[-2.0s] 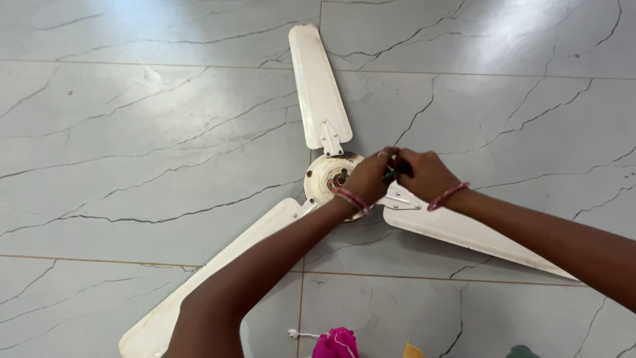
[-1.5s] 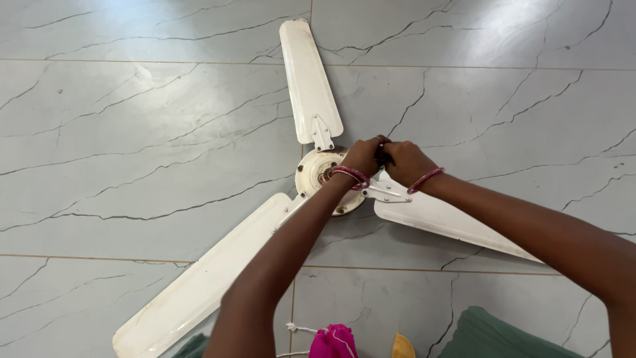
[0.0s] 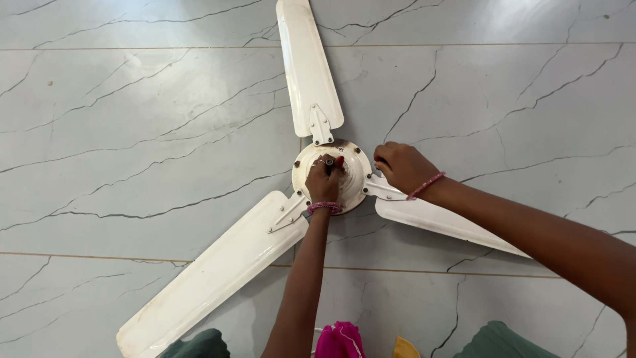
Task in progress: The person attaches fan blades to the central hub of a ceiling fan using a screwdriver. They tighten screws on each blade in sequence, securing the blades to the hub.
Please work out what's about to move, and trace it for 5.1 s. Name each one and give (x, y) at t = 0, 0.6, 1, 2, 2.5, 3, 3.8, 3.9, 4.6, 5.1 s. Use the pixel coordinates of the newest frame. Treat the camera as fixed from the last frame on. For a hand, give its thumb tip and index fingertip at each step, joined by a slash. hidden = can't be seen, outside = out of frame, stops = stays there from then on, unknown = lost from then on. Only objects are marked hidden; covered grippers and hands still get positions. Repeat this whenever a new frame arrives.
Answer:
green-handled screwdriver: (379, 162) (379, 166) (389, 162) (373, 142) (368, 138) (367, 143) stops
left hand: (340, 160)/(336, 163) (344, 163)/(341, 168) (347, 170)/(343, 177) (339, 165)/(339, 158) stops
right hand: (376, 163)/(380, 163) (378, 171)/(382, 170) (388, 161)/(393, 161) (372, 139)/(370, 133) (368, 134)/(366, 135) (373, 145)/(363, 143) (363, 143)/(364, 135) (364, 138)/(372, 135) (364, 138)/(375, 132) (362, 143)/(370, 132)

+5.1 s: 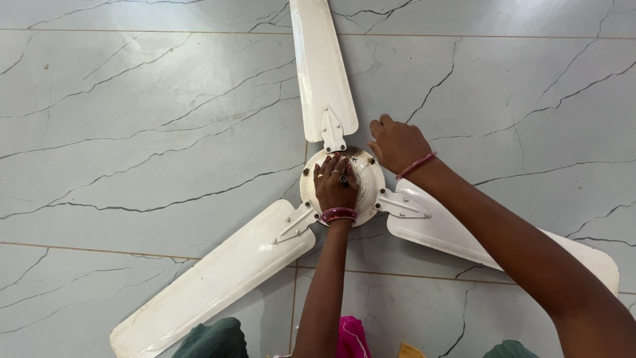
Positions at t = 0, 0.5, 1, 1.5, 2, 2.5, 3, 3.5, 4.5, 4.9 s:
green-handled screwdriver: (379, 147) (374, 144) (368, 131) (357, 131) (354, 133) stops
right hand: (372, 146)/(382, 135) (373, 146)/(373, 137) (363, 134)/(375, 130) (353, 126)/(361, 126) (350, 128)/(358, 127) (351, 128)/(356, 128) (350, 127)/(352, 129) (350, 135)/(344, 131) (348, 148)/(349, 129) (347, 135)/(351, 125)

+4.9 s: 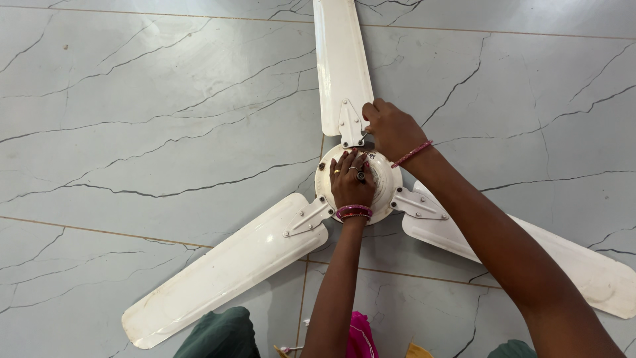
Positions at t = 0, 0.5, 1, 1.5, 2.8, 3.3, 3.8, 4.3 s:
green-handled screwdriver: (370, 128) (371, 123) (360, 128) stops
right hand: (365, 130)/(370, 120) (371, 122)/(374, 120) (358, 124)/(363, 123) (355, 123)/(360, 123) (353, 122)/(366, 120) (353, 127)/(358, 124) (355, 122)/(362, 120) (361, 130)/(355, 124)

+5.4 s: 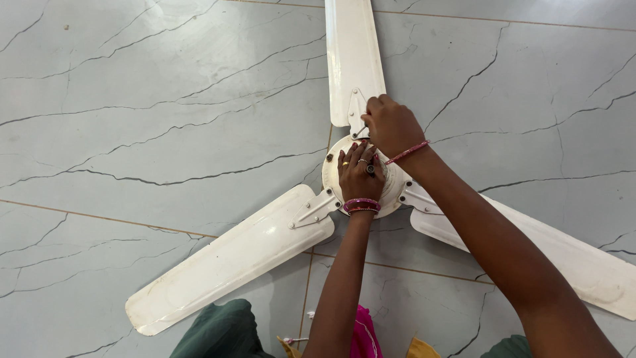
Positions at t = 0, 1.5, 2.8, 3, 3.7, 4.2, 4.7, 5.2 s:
green-handled screwdriver: (368, 123) (367, 125) (370, 123) (365, 130) (355, 134) stops
left hand: (373, 158)/(373, 147) (373, 158)/(373, 148) (373, 159)/(372, 147) (377, 156)/(372, 145) (378, 159)/(362, 136) (382, 158)/(365, 135) (385, 160)/(360, 134) (384, 158)/(360, 134)
right hand: (364, 117)/(372, 114) (364, 118)/(369, 119) (363, 128)/(367, 117) (360, 128)/(362, 114) (354, 136)/(356, 115) stops

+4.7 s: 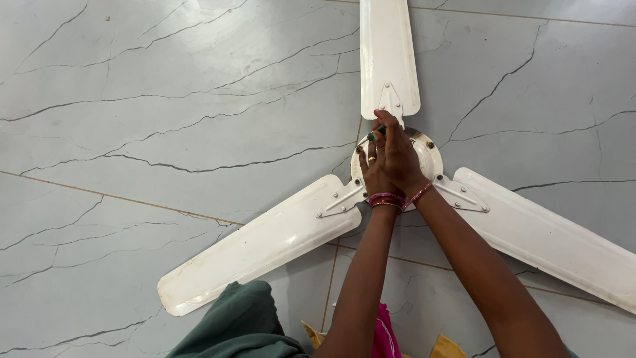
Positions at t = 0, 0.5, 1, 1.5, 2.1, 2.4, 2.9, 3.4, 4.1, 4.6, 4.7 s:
green-handled screwdriver: (376, 133) (376, 134) (373, 133) (372, 133) (375, 131) (379, 132) (373, 164) (363, 164) (365, 163) (370, 166) (370, 166)
left hand: (404, 157)/(381, 131) (403, 155)/(380, 131) (406, 159)/(386, 134) (401, 155)/(382, 131) (405, 164)/(385, 133) (378, 198)/(352, 158) (367, 211)/(341, 154) stops
right hand: (373, 132)/(377, 112) (374, 133)/(376, 115) (366, 133)/(370, 120) (369, 134)/(373, 115) (370, 134)/(376, 109) (372, 132)/(381, 103) (366, 164)/(369, 133) (357, 170)/(353, 140) (358, 163)/(360, 152) (362, 163)/(371, 155) (362, 163)/(371, 154)

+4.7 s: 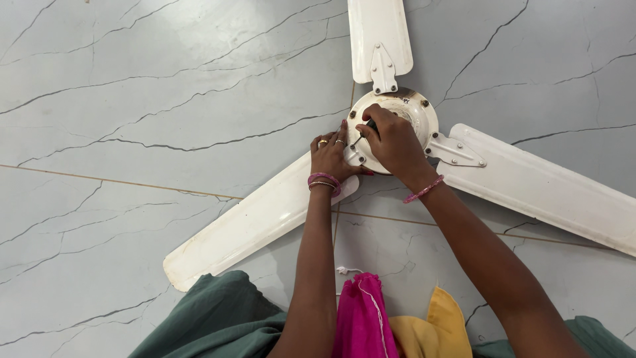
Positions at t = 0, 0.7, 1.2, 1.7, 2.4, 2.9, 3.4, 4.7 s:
right hand: (358, 129)/(367, 118) (355, 136)/(347, 126) (365, 133)/(364, 125) (352, 138)/(352, 129) (358, 142)/(356, 136) (360, 140)/(362, 138) (361, 142)/(363, 140) (357, 142)/(357, 135)

